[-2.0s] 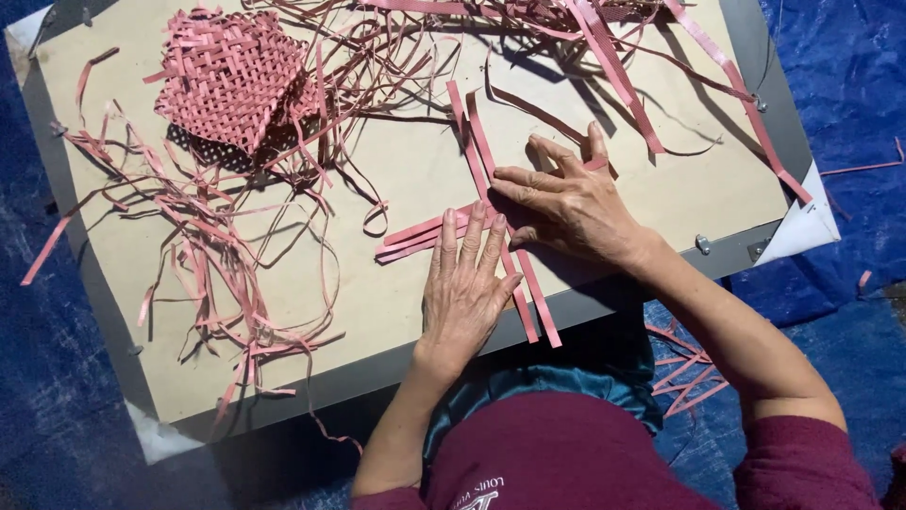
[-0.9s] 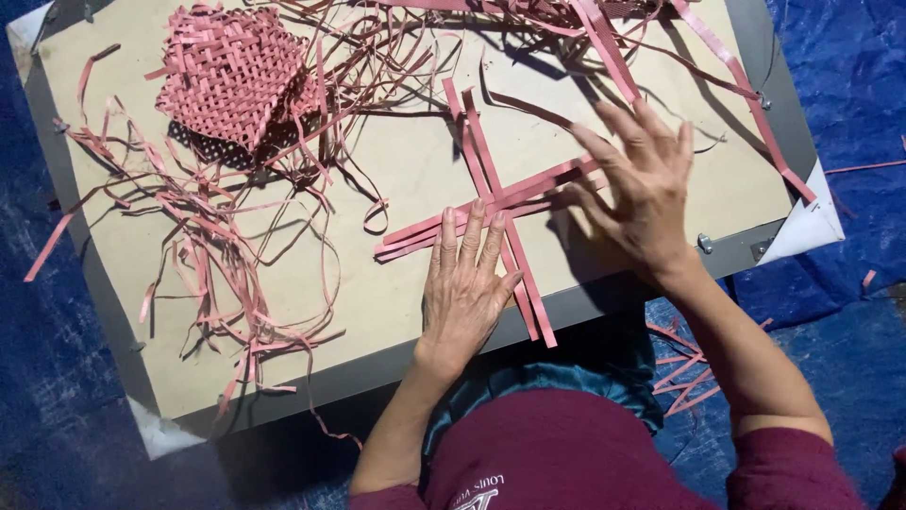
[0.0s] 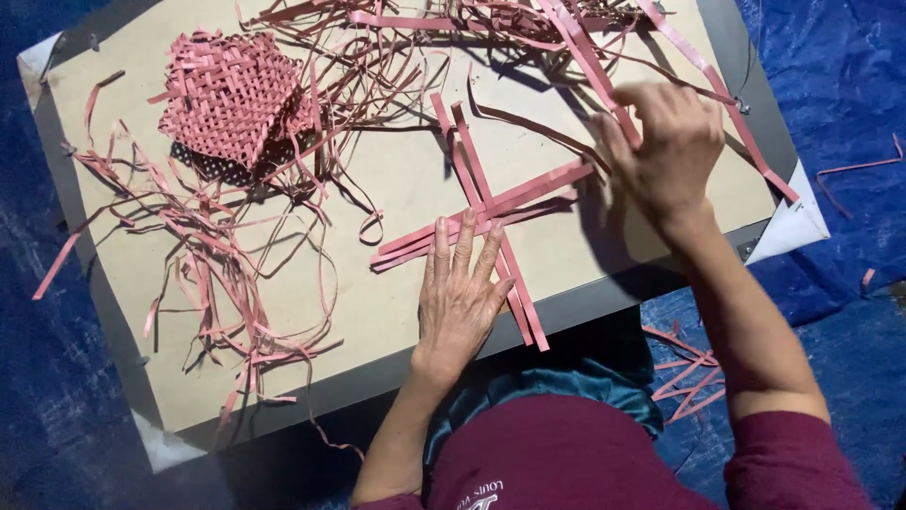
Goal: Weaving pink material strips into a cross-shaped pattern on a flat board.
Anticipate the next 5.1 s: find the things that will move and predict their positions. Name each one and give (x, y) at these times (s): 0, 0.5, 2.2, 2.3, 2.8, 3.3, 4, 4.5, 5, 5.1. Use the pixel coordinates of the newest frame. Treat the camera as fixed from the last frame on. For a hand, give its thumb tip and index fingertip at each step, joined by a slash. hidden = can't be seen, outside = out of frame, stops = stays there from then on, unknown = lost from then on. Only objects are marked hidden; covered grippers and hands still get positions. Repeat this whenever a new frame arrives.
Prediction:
pink flat strip: (583, 54) (603, 43) hidden hidden (503, 214) (504, 214) (510, 203) (542, 158) (468, 124) (464, 110)
right hand: (598, 106)/(616, 99) (627, 62)/(618, 70) unknown

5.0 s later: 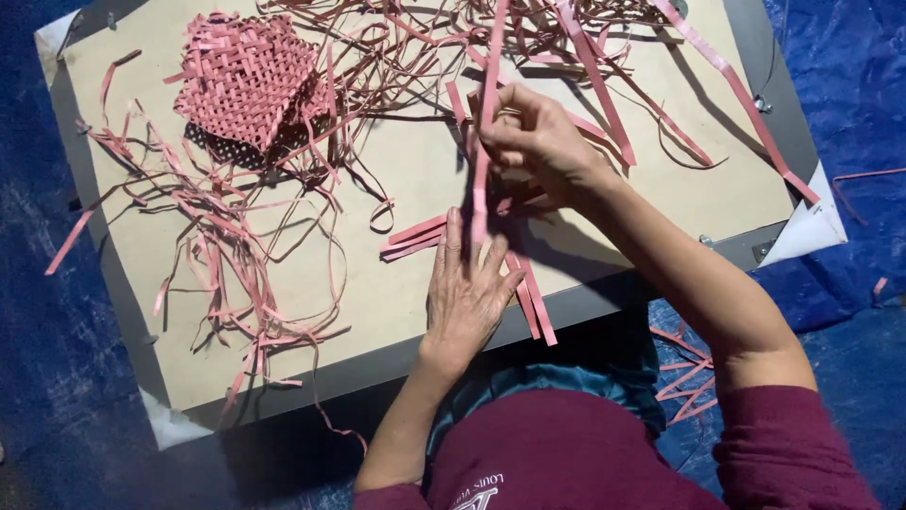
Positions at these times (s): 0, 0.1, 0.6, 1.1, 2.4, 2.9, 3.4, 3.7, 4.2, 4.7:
pink flat strip: (487, 113) (484, 98) (485, 82) (497, 91) (495, 92) (500, 90) (499, 90) (498, 91) (469, 106) (444, 125)
left hand: (522, 270)/(502, 236) (522, 273)/(504, 230) (522, 272)/(510, 216) (524, 270)/(510, 216) (403, 248)/(419, 230) (400, 232)/(419, 230) (393, 247)/(419, 228) (407, 230)/(422, 224) (401, 234)/(422, 228) (414, 229)/(423, 221)
right hand: (480, 133)/(492, 120) (474, 116)/(487, 104) (479, 96)/(489, 85) (490, 109)/(500, 99) (478, 110)/(495, 109) (481, 106)/(500, 107) (483, 103)/(501, 106) (484, 105)/(502, 104) (464, 132)/(474, 125) (448, 165)/(455, 147)

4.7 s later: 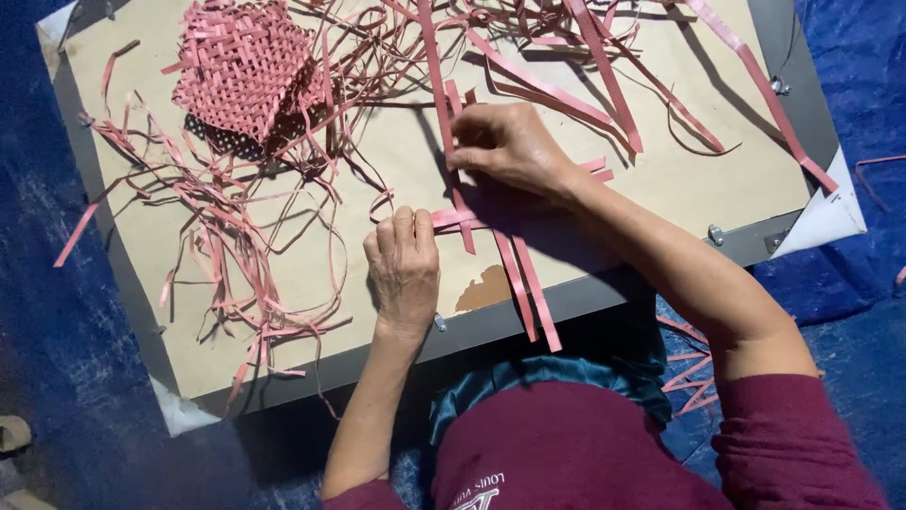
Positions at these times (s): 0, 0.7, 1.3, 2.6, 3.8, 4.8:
pink flat strip: (443, 113) (456, 115) (465, 143) (469, 210) (482, 208) (486, 210)
left hand: (413, 221)/(421, 214) (458, 232)/(448, 194) (467, 260)/(470, 270) (484, 254)/(454, 190) (493, 256)/(470, 183) (499, 257)/(472, 180)
right hand: (447, 156)/(453, 137) (517, 229)/(503, 177) (510, 233)/(493, 191) (515, 237)/(501, 179) (527, 208)/(512, 174) (516, 219)/(499, 183)

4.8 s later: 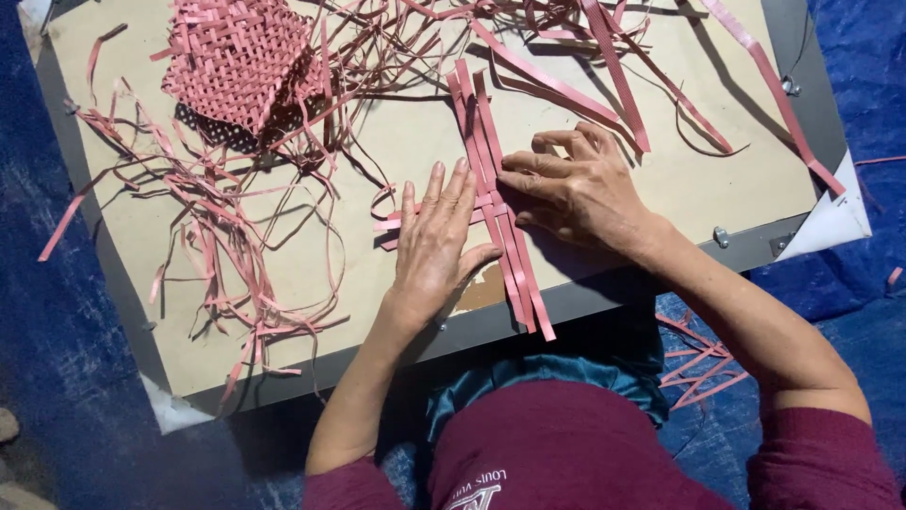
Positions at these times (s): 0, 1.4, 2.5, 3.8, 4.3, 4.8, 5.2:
curved pink strip: (546, 79) (546, 79) (546, 79) (561, 82) (635, 29) (635, 25) (620, 55)
wide pink strip: (612, 62) (612, 62) (612, 62) (612, 62) (654, 43) (678, 57) (654, 45)
left hand: (501, 254)/(475, 175) (505, 254)/(482, 177) (510, 241)/(524, 193) stops
right hand: (520, 216)/(502, 179) (521, 219)/(503, 181) (530, 208)/(512, 166) (585, 94)/(595, 92) (637, 32)/(640, 27) outside (745, 51)/(760, 42)

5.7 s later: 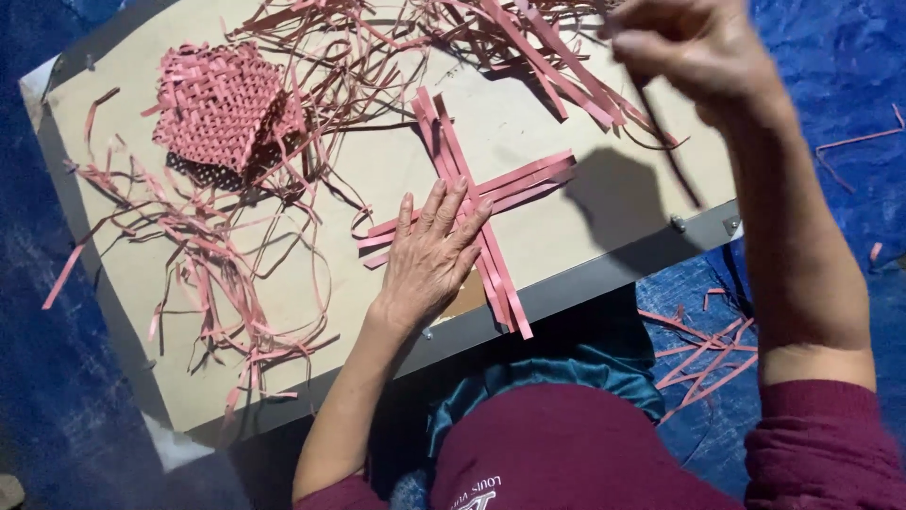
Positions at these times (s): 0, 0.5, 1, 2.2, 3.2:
long creased pink strip: (637, 85) (474, 160) (456, 175) (482, 114) (462, 122)
left hand: (478, 244)/(489, 200) (482, 245)/(473, 218) (476, 247)/(481, 203) (419, 156)/(421, 132) (443, 125)/(430, 126)
right hand: (619, 44)/(613, 23) (458, 162)/(444, 165) (471, 117)/(454, 106) (488, 132)/(493, 129) (479, 111)/(481, 112)

